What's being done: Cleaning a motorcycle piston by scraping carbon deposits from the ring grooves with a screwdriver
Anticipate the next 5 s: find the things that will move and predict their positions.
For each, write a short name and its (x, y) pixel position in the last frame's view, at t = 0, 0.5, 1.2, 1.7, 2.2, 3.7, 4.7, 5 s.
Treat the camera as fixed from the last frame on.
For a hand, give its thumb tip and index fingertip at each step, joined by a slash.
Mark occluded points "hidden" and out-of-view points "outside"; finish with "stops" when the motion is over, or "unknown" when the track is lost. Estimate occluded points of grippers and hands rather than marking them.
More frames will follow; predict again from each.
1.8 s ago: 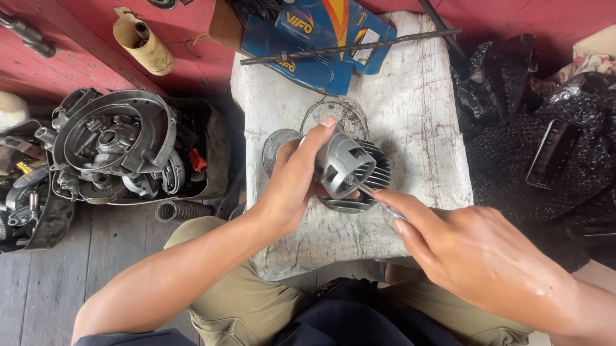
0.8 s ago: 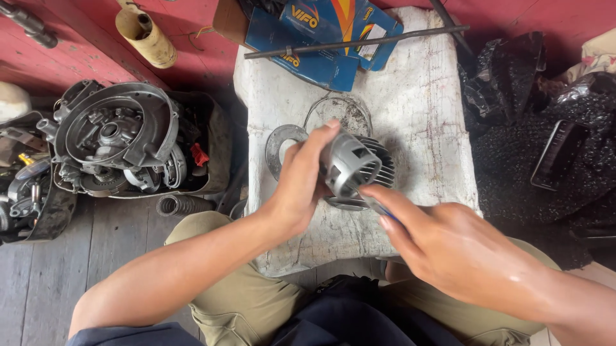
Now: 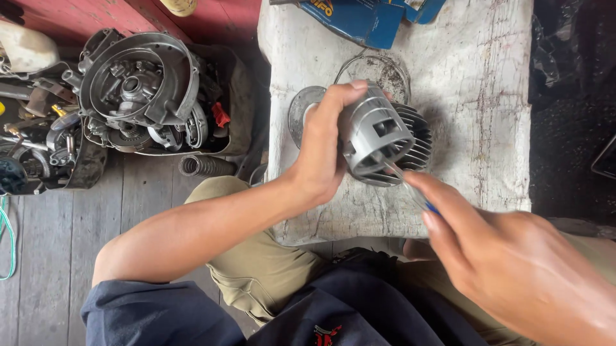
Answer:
silver metal piston: (373, 132) (374, 136) (391, 154) (378, 140) (381, 146) (382, 176) (385, 191) (384, 178)
clear toothbrush with blue grip: (412, 190) (415, 193) (398, 185) (408, 199) (493, 148) (404, 223) (411, 237) (417, 215)
left hand: (359, 88)/(382, 97) (359, 91)/(392, 101) (384, 109)/(391, 130) (369, 90)/(398, 117) (385, 102)/(400, 105) (387, 125)/(392, 140) (392, 143)/(393, 153) (384, 127)/(388, 135)
right hand: (462, 234)/(442, 208) (445, 230)/(419, 181) (434, 255)/(408, 191) (441, 254)/(413, 186) (533, 185)/(504, 137) (426, 222)/(420, 216) (429, 242)/(424, 232) (425, 214)/(431, 205)

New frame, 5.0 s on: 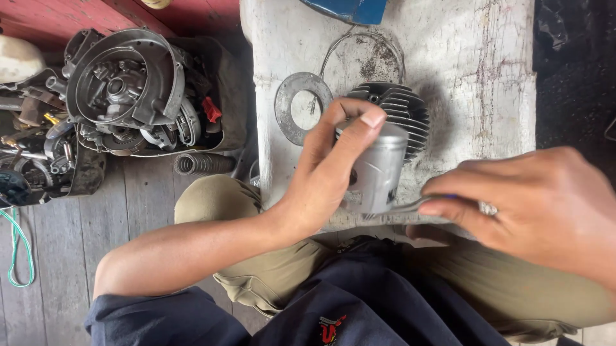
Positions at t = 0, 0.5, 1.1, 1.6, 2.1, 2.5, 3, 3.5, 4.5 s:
clear toothbrush with blue grip: (416, 207) (466, 150) (424, 209) (432, 175) (449, 158) (454, 162) (448, 166) (417, 195) (446, 146)
left hand: (373, 117)/(380, 124) (373, 112)/(380, 125) (370, 114)/(380, 123) (370, 111)/(379, 121) (365, 106)/(378, 119) (364, 101)/(376, 117) (369, 103)/(380, 120) (373, 109)/(382, 123) (380, 109)/(382, 131)
right hand: (425, 206)/(431, 195) (494, 153)/(471, 149) (445, 206)/(436, 201) (455, 173)/(442, 171) (479, 167)/(459, 154) (482, 160)/(464, 155) (472, 175)/(469, 160) (441, 198)/(441, 189) (470, 150)/(468, 145)

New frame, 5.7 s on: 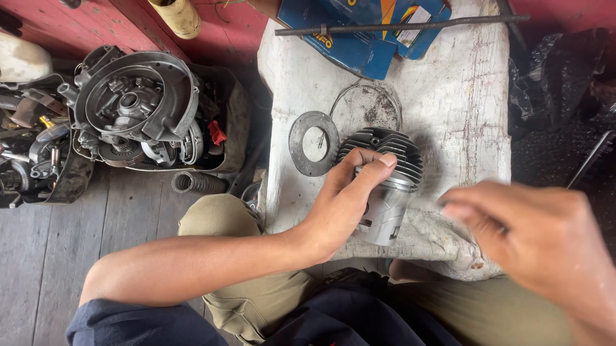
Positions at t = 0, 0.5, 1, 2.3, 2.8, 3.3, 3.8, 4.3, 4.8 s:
silver metal piston: (385, 206) (386, 205) (384, 207) (384, 213) (389, 222) (387, 229) stops
clear toothbrush with blue grip: (433, 202) (446, 179) (441, 198) (432, 217) (425, 241) (439, 227) (448, 207) (447, 216) (431, 237)
left hand: (386, 158)/(391, 171) (385, 158)/(386, 174) (383, 157)/(388, 169) (384, 163)/(394, 172) (409, 174)/(407, 182) (402, 180)/(409, 180) stops
right hand: (447, 217)/(447, 209) (464, 185)/(466, 182) (460, 209)/(459, 200) (453, 226)/(448, 216) (447, 246)/(439, 240) (462, 234)/(453, 228) (471, 214)/(464, 206) (473, 223)/(462, 216) (455, 245)/(451, 233)

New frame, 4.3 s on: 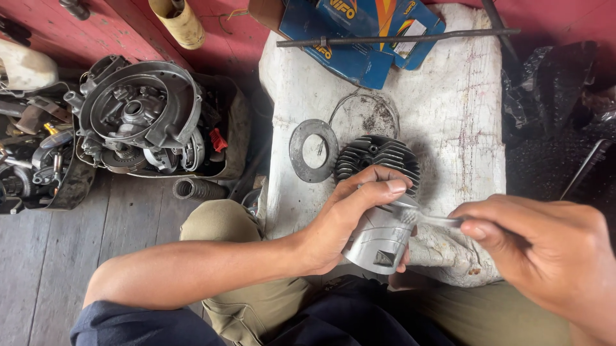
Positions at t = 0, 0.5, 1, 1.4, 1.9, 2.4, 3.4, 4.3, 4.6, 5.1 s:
silver metal piston: (383, 235) (382, 231) (384, 233) (381, 233) (380, 232) (381, 233) (382, 232) (379, 218) (384, 211) (380, 224)
clear toothbrush with blue grip: (444, 222) (428, 242) (429, 250) (429, 249) (427, 247) (448, 215) (434, 246) (450, 225) (462, 201) (448, 222)
left hand: (399, 187)/(406, 188) (400, 183)/(405, 187) (399, 186)/(409, 188) (395, 184)/(409, 186) (394, 187)/(409, 186) (398, 187)/(409, 187) (394, 185)/(410, 185) (398, 185)/(388, 159) (395, 177)/(394, 153) (401, 187)/(406, 177)
right hand: (468, 228)/(459, 222) (452, 250)/(448, 238) (452, 253)/(442, 243) (451, 253)/(442, 245) (446, 253)/(441, 242) (470, 220)/(459, 218) (456, 251)/(443, 240) (469, 223)/(454, 218) (483, 206)/(469, 203) (470, 223)/(451, 216)

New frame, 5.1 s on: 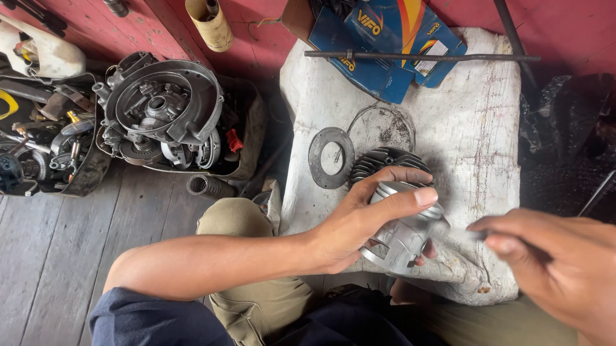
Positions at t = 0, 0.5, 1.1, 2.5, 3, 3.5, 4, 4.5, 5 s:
clear toothbrush with blue grip: (468, 235) (456, 253) (467, 243) (457, 254) (454, 253) (457, 245) (469, 228) (471, 214) (443, 257)
left hand: (427, 196)/(429, 187) (421, 194)/(435, 185) (423, 199)/(438, 193) (422, 199)/(438, 191) (420, 195)/(434, 187) (420, 195)/(434, 188) (417, 191)/(429, 186) stops
right hand: (492, 238)/(470, 230) (474, 258)/(464, 248) (490, 246)/(468, 236) (477, 259)/(460, 249) (471, 258)/(459, 247) (476, 253)/(462, 241) (488, 237)/(478, 225) (491, 220)/(476, 213) (463, 260)/(455, 252)

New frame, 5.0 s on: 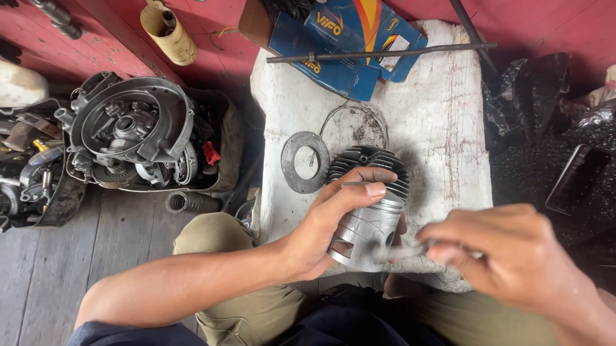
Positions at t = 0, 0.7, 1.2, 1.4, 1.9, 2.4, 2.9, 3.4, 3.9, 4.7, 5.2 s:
silver metal piston: (367, 229) (366, 226) (370, 230) (368, 227) (374, 234) (365, 230) (365, 229) (367, 226) (367, 215) (368, 224) (358, 214)
clear toothbrush with blue grip: (414, 251) (426, 226) (408, 258) (439, 204) (426, 255) (443, 206) (420, 230) (416, 227) (435, 197) (434, 204) (427, 196)
left hand: (378, 190)/(397, 183) (379, 188)/(394, 181) (380, 191)/(396, 183) (381, 187)/(392, 183) (385, 195)/(402, 185) (380, 187)/(394, 183) (378, 190)/(395, 183) (379, 186)/(394, 186) (379, 175)/(398, 180) (378, 179)/(404, 195) (367, 171)/(387, 183)
right hand: (431, 253)/(425, 245) (446, 237)/(437, 226) (429, 262)/(418, 249) (460, 210)/(442, 201) (445, 256)/(425, 243) (460, 211)/(449, 205) (441, 238)/(428, 227) (438, 234)/(434, 228) (457, 197)/(452, 210) (456, 202)/(442, 218) (444, 202)/(440, 204)

